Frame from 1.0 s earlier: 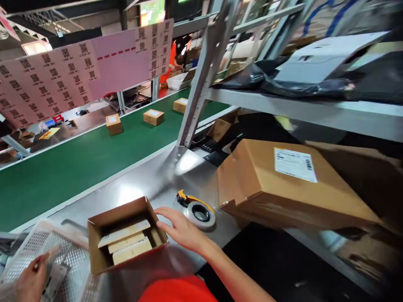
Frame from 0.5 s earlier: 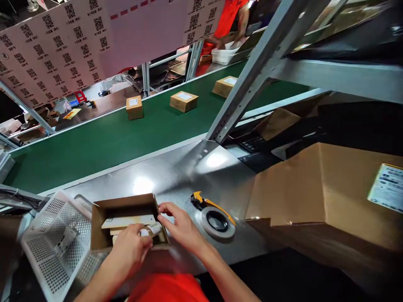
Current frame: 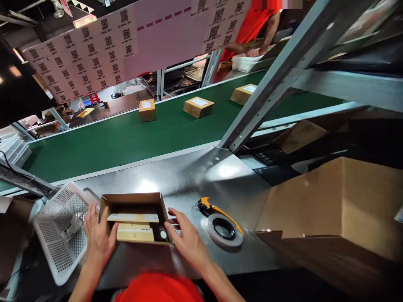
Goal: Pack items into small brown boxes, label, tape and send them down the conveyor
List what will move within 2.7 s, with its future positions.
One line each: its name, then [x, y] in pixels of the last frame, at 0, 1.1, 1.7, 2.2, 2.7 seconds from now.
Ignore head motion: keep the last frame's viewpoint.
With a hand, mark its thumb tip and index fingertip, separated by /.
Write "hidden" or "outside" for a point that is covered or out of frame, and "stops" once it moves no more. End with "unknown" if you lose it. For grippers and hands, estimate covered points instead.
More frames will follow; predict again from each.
small brown cardboard box: [135, 220] [137, 224] [149, 224] [158, 228] [162, 231]
tape roll with orange dispenser: [222, 226] [222, 226] [222, 226] [220, 227] [232, 227]
left hand: [112, 221]/[106, 208] [125, 226]/[126, 214] [122, 216]/[123, 206] [132, 207]/[135, 199] [134, 202]/[132, 196]
right hand: [168, 221]/[165, 212] [158, 227]/[170, 208] [169, 231]/[175, 212] [222, 223]/[232, 215] [242, 229]/[241, 207]

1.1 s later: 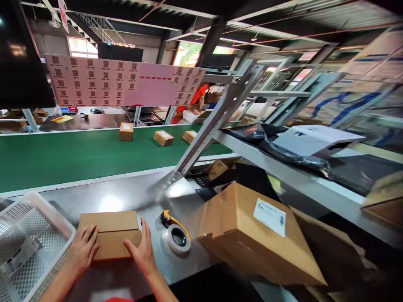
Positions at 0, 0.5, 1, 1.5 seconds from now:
small brown cardboard box: [110, 235] [121, 234] [129, 237] [133, 240]
tape roll with orange dispenser: [177, 236] [177, 236] [175, 235] [185, 230]
left hand: [96, 239]/[99, 225] [94, 227]/[96, 217] [107, 218]/[109, 210] [109, 213]/[106, 207]
right hand: [129, 237]/[142, 217] [139, 240]/[145, 221] [176, 231]/[183, 223] [192, 231]/[191, 214]

